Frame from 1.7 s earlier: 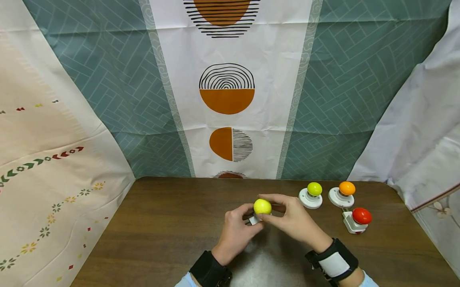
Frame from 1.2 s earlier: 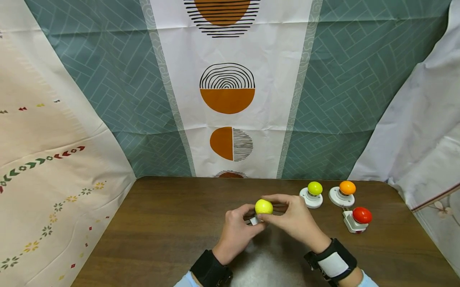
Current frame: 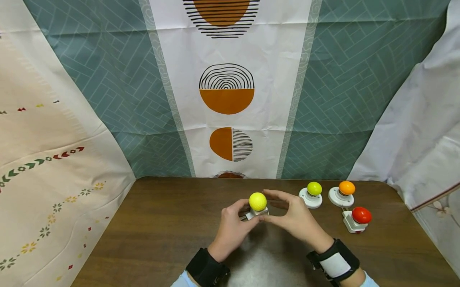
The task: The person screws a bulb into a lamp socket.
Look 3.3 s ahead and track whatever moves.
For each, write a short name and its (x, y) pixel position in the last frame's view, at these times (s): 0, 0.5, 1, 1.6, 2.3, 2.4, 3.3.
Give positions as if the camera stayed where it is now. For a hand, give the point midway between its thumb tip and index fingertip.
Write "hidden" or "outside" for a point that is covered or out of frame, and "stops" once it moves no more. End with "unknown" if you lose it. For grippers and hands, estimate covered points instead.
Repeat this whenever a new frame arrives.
yellow light bulb: (257, 202) (262, 207) (264, 212) (287, 207) (324, 209) (324, 210) (328, 215)
white plug-in lamp socket: (256, 213) (258, 216) (256, 220) (278, 213) (314, 217) (315, 218) (319, 223)
left hand: (258, 211) (260, 214) (262, 218) (251, 208) (249, 208) stops
right hand: (261, 204) (260, 212) (261, 218) (284, 214) (319, 215) (320, 215) (324, 223)

